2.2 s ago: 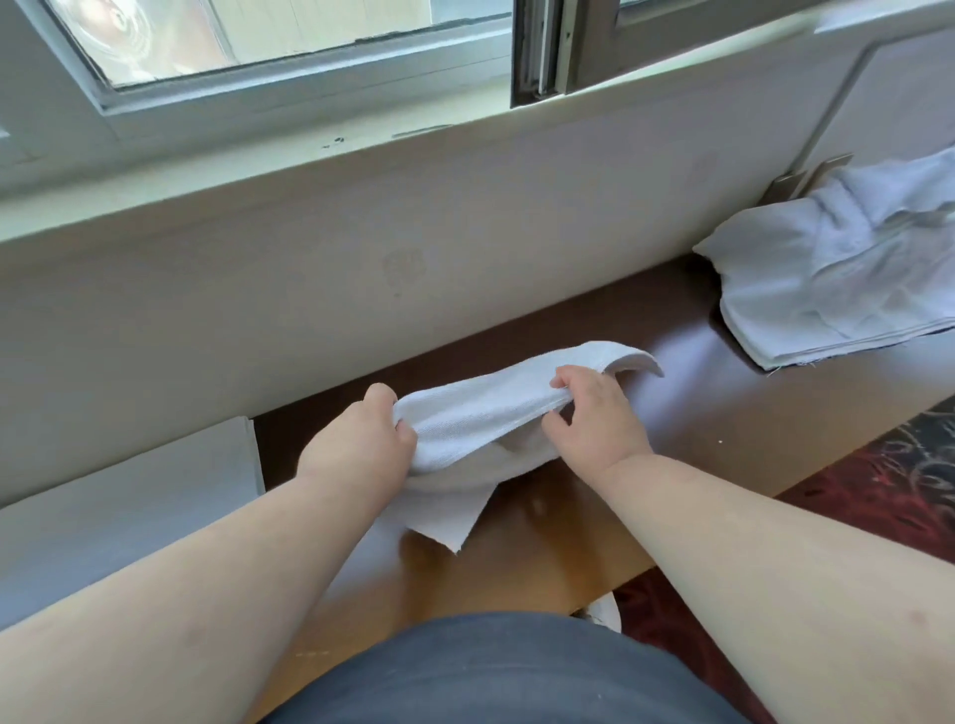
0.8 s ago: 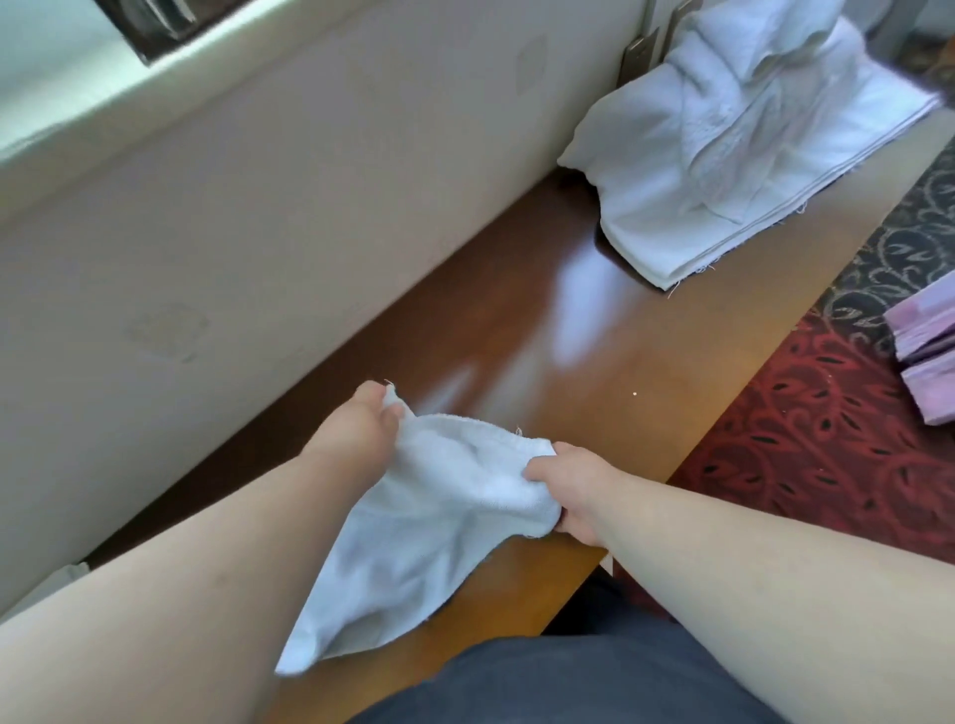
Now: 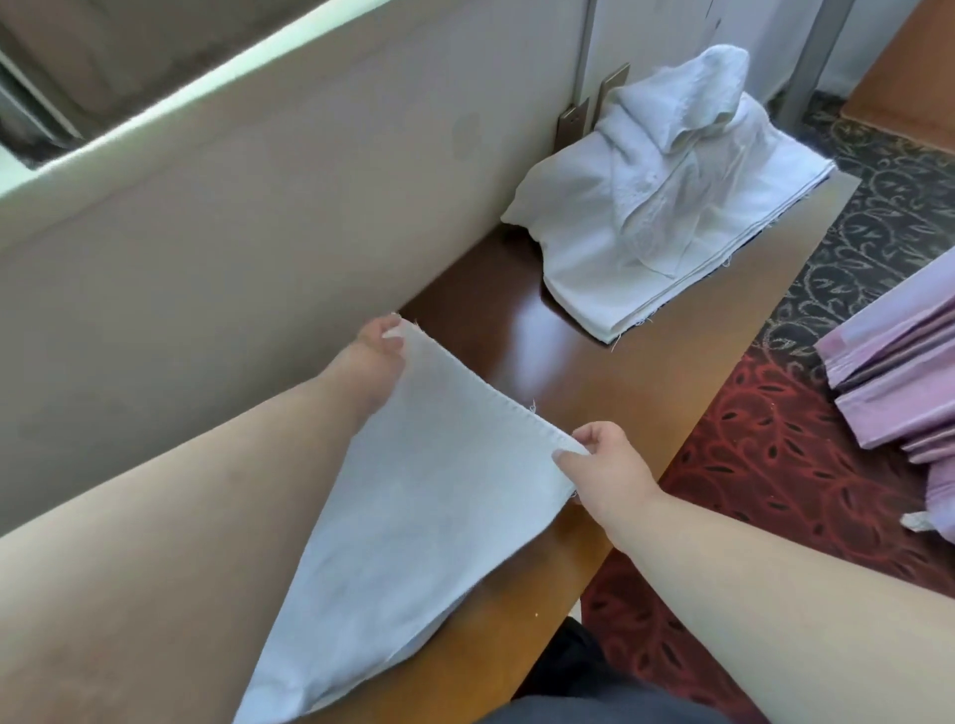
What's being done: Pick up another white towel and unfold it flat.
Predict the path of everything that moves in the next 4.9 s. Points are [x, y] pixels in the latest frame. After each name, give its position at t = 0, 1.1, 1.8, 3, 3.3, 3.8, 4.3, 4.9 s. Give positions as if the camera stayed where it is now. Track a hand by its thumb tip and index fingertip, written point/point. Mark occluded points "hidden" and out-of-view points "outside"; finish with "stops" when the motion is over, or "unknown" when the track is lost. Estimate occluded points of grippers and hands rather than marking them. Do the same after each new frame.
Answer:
white towel with frayed edges: [410, 515] [452, 478] [425, 520] [405, 522] [411, 530] [435, 548] [366, 571] [367, 603]
left hand: [398, 348]/[398, 322] [263, 583]/[259, 570] [222, 551]/[240, 553] [297, 669]/[271, 601] [255, 678]/[251, 630] [246, 700]/outside outside outside
right hand: [558, 451]/[569, 438] [356, 659]/[373, 670] [448, 626]/[442, 615] [427, 573]/[407, 529] [439, 570]/[443, 518] [173, 610]/[205, 571] [101, 661]/[110, 652] outside/[156, 694]

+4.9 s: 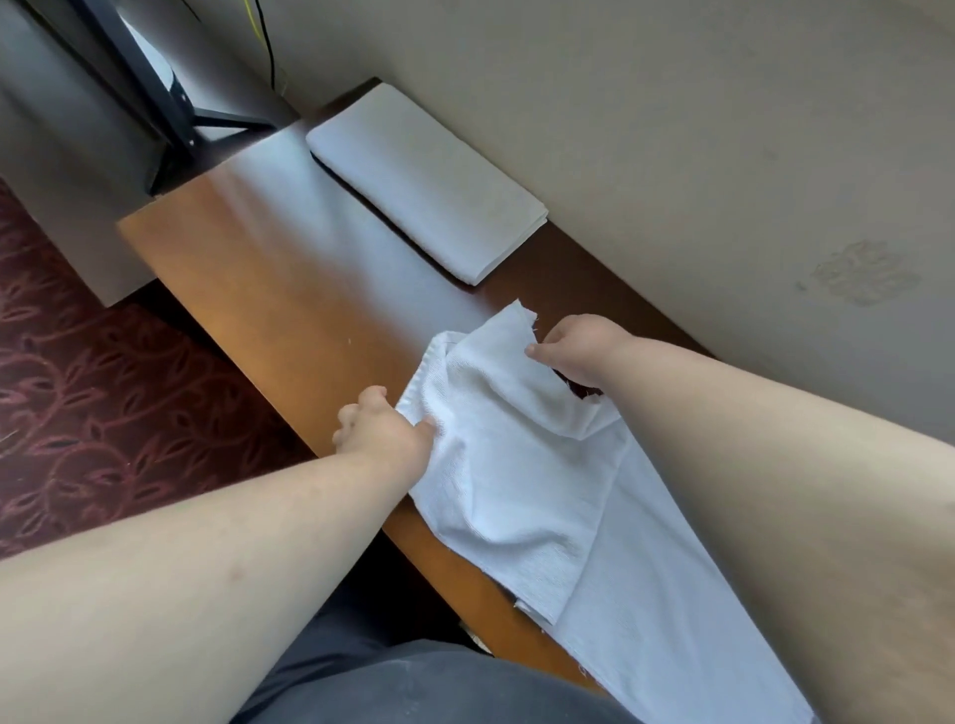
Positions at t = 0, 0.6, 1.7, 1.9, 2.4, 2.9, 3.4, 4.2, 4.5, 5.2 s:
white towel with frayed edges: [582, 508] [599, 518] [659, 554] [668, 564] [672, 540] stops
left hand: [426, 414]/[380, 391] [479, 420]/[490, 394] [730, 632]/[770, 585] [709, 578]/[737, 523] [598, 410]/[631, 380] [581, 344]/[597, 302] [592, 386]/[626, 356] [675, 584]/[715, 556] [803, 668]/[846, 646] outside
right hand: [528, 346]/[559, 363] [704, 365]/[706, 357] [851, 701]/[916, 667] [872, 711]/[928, 683] [622, 426]/[645, 394] [448, 428]/[503, 385] [399, 420]/[457, 373] [605, 593]/[672, 588] outside outside

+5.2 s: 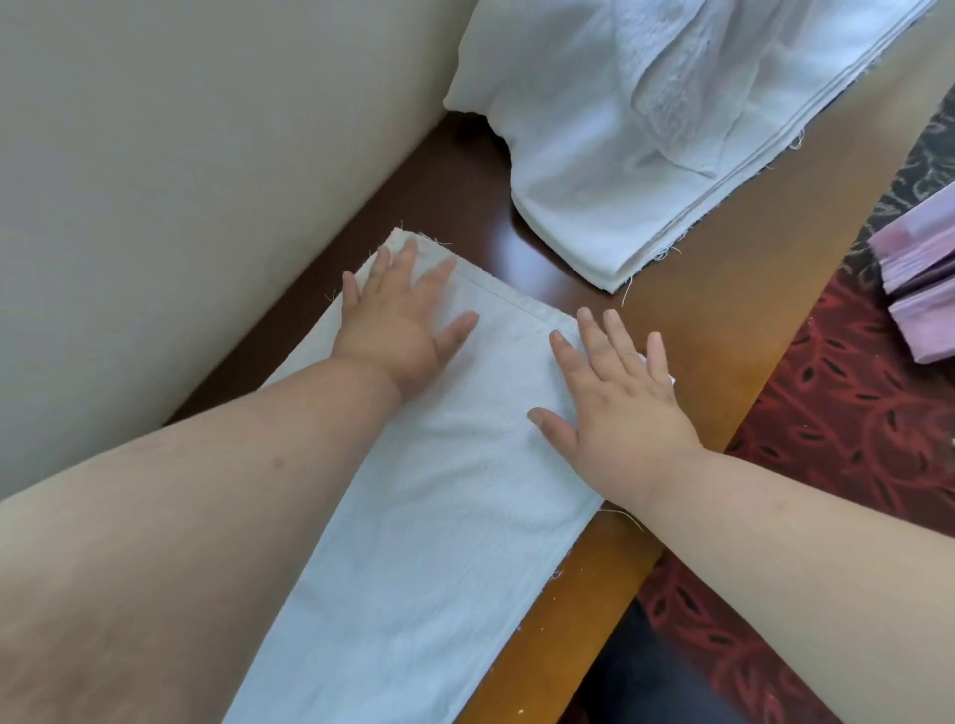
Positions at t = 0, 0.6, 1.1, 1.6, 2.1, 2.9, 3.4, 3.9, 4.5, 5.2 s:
white towel with frayed edges: [418, 522] [397, 512] [335, 582] outside outside outside outside outside [188, 720] [202, 664]
left hand: [467, 307]/[443, 251] [414, 240]/[407, 219] [367, 230]/[365, 213] [108, 383]/[132, 383] outside outside outside outside/[23, 702] outside/[213, 707] outside
right hand: [540, 398]/[565, 325] [632, 370]/[655, 368] [647, 379]/[648, 390] outside outside outside outside outside [254, 569]/[213, 499] [282, 452]/[305, 418]

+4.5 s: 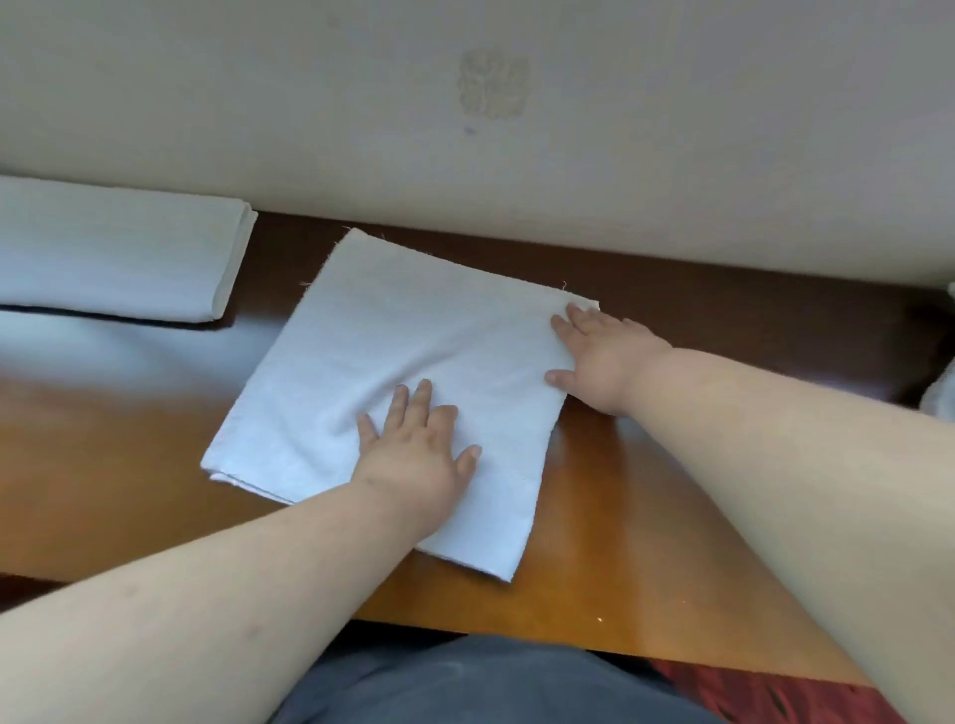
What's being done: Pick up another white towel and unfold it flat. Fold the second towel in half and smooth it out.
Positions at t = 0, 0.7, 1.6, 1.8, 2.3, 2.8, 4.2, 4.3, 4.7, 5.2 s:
white towel with frayed edges: [418, 388] [442, 373] [400, 421] [402, 418] [402, 418] [402, 418] [422, 369] [431, 371] [434, 382] [431, 363]
left hand: [470, 440]/[448, 400] [516, 537]/[505, 506] [231, 565]/[253, 553] [331, 487]/[347, 478] [310, 458]/[311, 397] [255, 580]/[264, 506] [264, 269]/[246, 251] [287, 267]/[270, 247] [293, 298]/[283, 294] [267, 350]/[249, 337]
right hand: [550, 371]/[560, 314] [625, 339]/[639, 336] [550, 596]/[560, 626] [453, 474]/[446, 460] [456, 441]/[497, 386] [447, 604]/[492, 518] [556, 307]/[559, 297] [549, 309]/[563, 296] [551, 322]/[575, 307] [540, 388]/[592, 381]

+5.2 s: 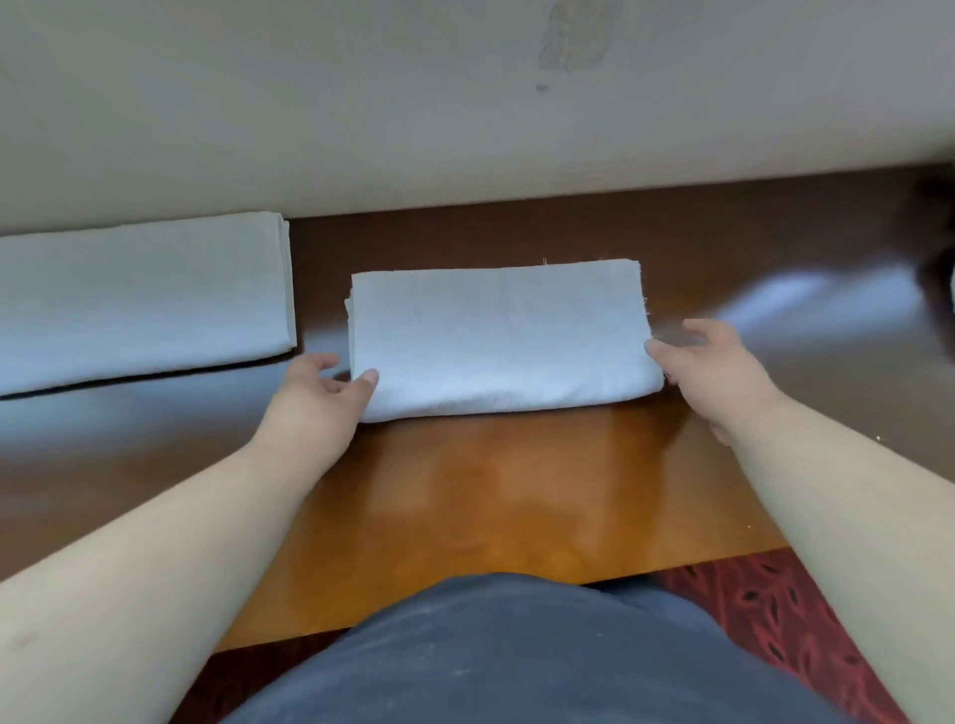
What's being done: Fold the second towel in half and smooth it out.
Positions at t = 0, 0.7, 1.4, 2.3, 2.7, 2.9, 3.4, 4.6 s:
white towel with frayed edges: [501, 339] [496, 346] [500, 351] [494, 365] [510, 375] [442, 409] [177, 345] [149, 309]
left hand: [368, 367]/[333, 358] [382, 396]/[350, 342] [379, 342]/[327, 355] [383, 380]/[354, 388] [336, 384]/[325, 384] [219, 396]/[213, 374] outside outside
right hand: [649, 338]/[682, 320] [649, 347]/[677, 316] [638, 329]/[657, 332] [599, 315]/[614, 342] [597, 320]/[605, 330] [558, 353]/[579, 349] [310, 294]/[285, 219] [282, 307]/[312, 279]

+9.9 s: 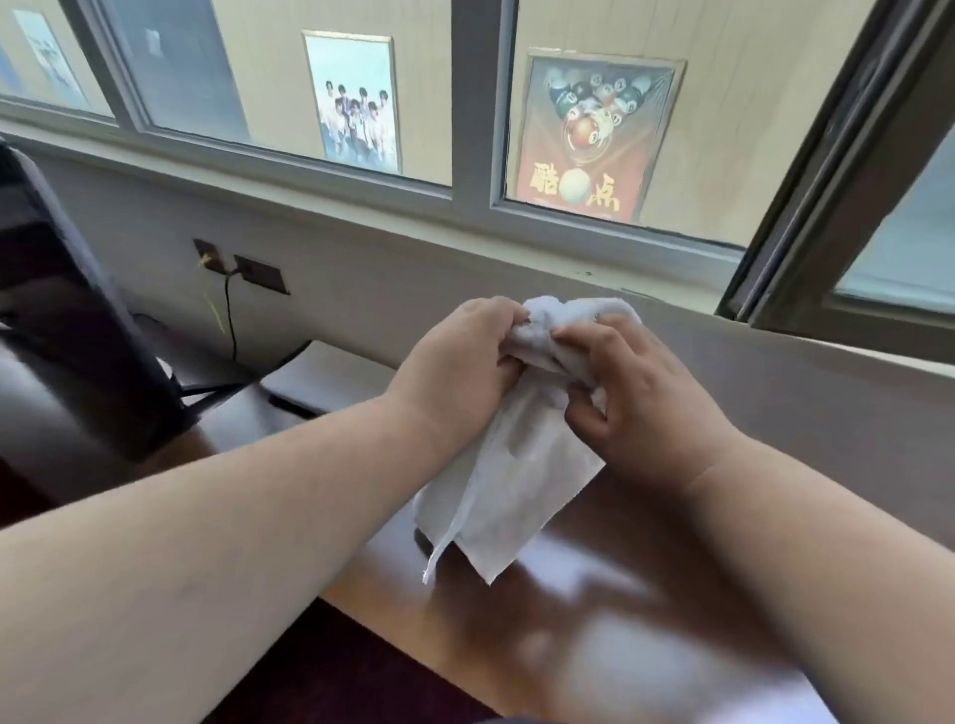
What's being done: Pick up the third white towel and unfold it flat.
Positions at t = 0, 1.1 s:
white towel with gray stains: [522, 433] [570, 494]
left hand: [508, 366]/[526, 338] [507, 420]/[508, 413]
right hand: [571, 404]/[558, 339] [648, 474]/[643, 458]

